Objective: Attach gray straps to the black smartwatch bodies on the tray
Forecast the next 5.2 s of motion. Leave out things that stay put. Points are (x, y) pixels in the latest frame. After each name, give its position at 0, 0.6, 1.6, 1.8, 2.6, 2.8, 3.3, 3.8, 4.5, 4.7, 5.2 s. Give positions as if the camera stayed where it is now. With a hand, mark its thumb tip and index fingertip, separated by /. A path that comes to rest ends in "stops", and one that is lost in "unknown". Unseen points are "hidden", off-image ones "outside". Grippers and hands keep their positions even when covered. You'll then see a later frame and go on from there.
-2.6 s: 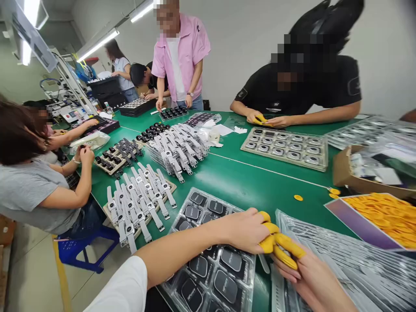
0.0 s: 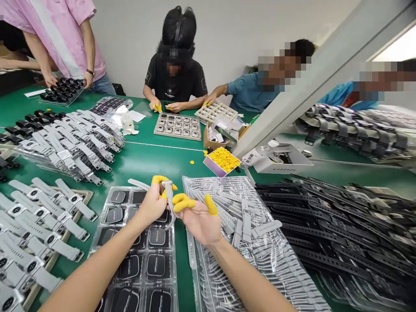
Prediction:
smartwatch with gray straps: (166, 188) (175, 195) (180, 198) (178, 199) (164, 187) (135, 175) (179, 199) (179, 201) (161, 196) (163, 198) (144, 196)
left hand: (169, 195)/(169, 185) (169, 200)/(181, 189) (177, 203)/(184, 197) (174, 204)/(182, 200) (170, 185)/(167, 183) (144, 167)/(144, 168) (172, 202)/(185, 193) (178, 205)/(187, 197) (147, 190)/(151, 190) (135, 198)/(138, 201) (136, 189)/(136, 191)
right hand: (195, 197)/(181, 211) (178, 201)/(176, 207) (183, 199)/(185, 209) (181, 200)/(181, 209) (178, 202)/(177, 216) (178, 202)/(180, 209) (178, 203)/(180, 209) (180, 202)/(185, 209) (179, 205)/(180, 212) (188, 202)/(184, 204) (193, 235)/(185, 230)

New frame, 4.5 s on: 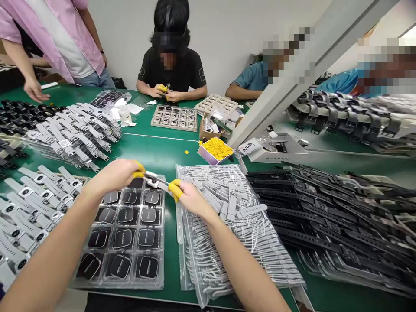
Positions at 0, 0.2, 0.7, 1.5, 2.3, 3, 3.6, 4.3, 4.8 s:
smartwatch with gray straps: (151, 179) (154, 181) (138, 180) (133, 182) stops
smartwatch with gray straps: hidden hidden hidden hidden (136, 157) (163, 179) (165, 185) (166, 190) (155, 176)
left hand: (139, 173)/(143, 175) (128, 181)/(132, 184) (131, 174)/(131, 176) (107, 186)/(111, 183) (140, 162)/(139, 158) (162, 185)/(170, 178) (160, 192)/(173, 184) (165, 192)/(172, 193) (155, 172)/(156, 173)
right hand: (168, 187)/(169, 194) (177, 185)/(174, 187) (182, 215)/(176, 211) (185, 214)/(175, 207) (163, 207)/(170, 202) (175, 178)/(172, 188) (165, 187)/(168, 194) (166, 187)/(172, 196) (166, 187)/(165, 199)

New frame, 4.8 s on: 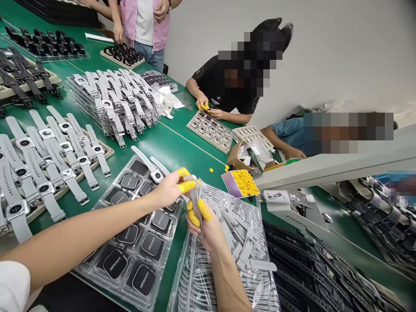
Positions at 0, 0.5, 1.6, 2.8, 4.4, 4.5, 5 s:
smartwatch with gray straps: (192, 182) (194, 188) (198, 197) (187, 185) (140, 162) stops
smartwatch with gray straps: hidden hidden hidden hidden (169, 198) (170, 199) (200, 183)
left hand: (195, 179)/(192, 178) (193, 196)/(204, 184) (191, 197)/(207, 194) (180, 182)/(197, 174) (166, 200)/(163, 196) (167, 202)/(163, 198) (198, 192)/(198, 189)
right hand: (198, 199)/(187, 209) (201, 202)/(196, 206) (199, 201)/(196, 207) (202, 201)/(197, 203) (264, 204)/(262, 201) (274, 204)/(269, 198) (236, 211)/(223, 210)

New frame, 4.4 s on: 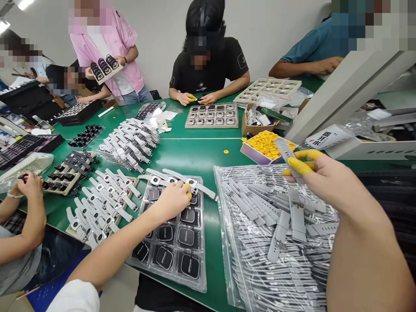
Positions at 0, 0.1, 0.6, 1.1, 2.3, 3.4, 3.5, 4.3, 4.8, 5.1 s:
smartwatch with gray straps: (190, 198) (191, 198) (202, 174) (205, 185) (208, 185) (167, 163) (175, 165) (208, 184) (210, 189) (201, 181)
left hand: (187, 201)/(184, 198) (188, 202)/(185, 199) (201, 182)/(202, 180) (200, 189)/(215, 180) (203, 188)/(214, 178) (177, 157)/(171, 162) (185, 161)/(180, 162) (206, 188)/(215, 177) (208, 190)/(213, 182) (195, 185)/(205, 171)
right hand: (288, 163)/(287, 160) (283, 159)/(282, 155) (219, 184)/(222, 187) (203, 187)/(205, 195) (209, 183)/(213, 192) (204, 184)/(206, 198) (207, 181)/(210, 190) (208, 182)/(213, 192) (206, 189)/(217, 205) (204, 187)/(209, 198)

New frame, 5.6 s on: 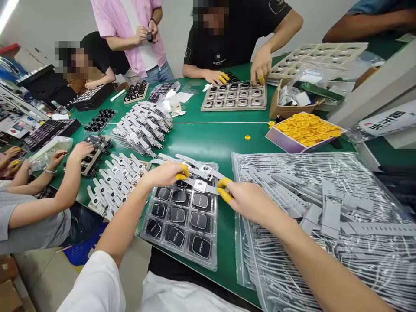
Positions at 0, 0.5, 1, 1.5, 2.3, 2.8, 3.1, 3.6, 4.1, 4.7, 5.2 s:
smartwatch with gray straps: hidden (183, 180) (184, 180) (184, 174) (214, 167) (219, 177) (219, 176) (219, 177) (204, 167) (203, 163) (218, 178)
left hand: (184, 176)/(188, 179) (181, 177)/(181, 176) (184, 180)/(181, 180) (187, 177)/(187, 177) (220, 171)/(224, 165) (212, 181)/(229, 173) (214, 179)/(228, 169) (217, 183)/(226, 181) (210, 163)/(208, 164) (207, 163)/(209, 158) (212, 182)/(228, 172)
right hand: (226, 191)/(222, 193) (262, 172)/(261, 173) (271, 195)/(262, 191) (262, 172)/(257, 173) (228, 171)/(223, 181) (218, 177)/(220, 186) (222, 172)/(226, 183) (219, 175)/(225, 188) (218, 174)/(216, 188) (219, 176)/(223, 185) (217, 178)/(222, 189)

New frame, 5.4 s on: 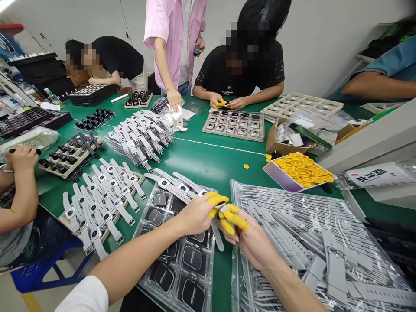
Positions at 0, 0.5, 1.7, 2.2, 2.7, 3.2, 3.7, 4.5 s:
smartwatch with gray straps: (220, 207) (221, 213) (213, 213) (185, 181) (171, 196) (170, 193) stops
black smartwatch body: (160, 199) (160, 199) (160, 199) (160, 199) (160, 199) (160, 199) (160, 199) (220, 195)
left hand: (214, 209)/(229, 201) (221, 216)/(229, 207) (216, 218)/(224, 214) (184, 182)/(192, 177) (168, 193)/(169, 195) (157, 194)/(159, 191) (155, 194)/(156, 193) (229, 193)/(222, 192)
right hand: (224, 210)/(226, 221) (224, 210)/(229, 223) (221, 213)/(224, 219) (224, 209)/(222, 215) (198, 217)/(199, 215) (238, 207)/(236, 204) (271, 221)/(257, 212) (300, 202)/(267, 197)

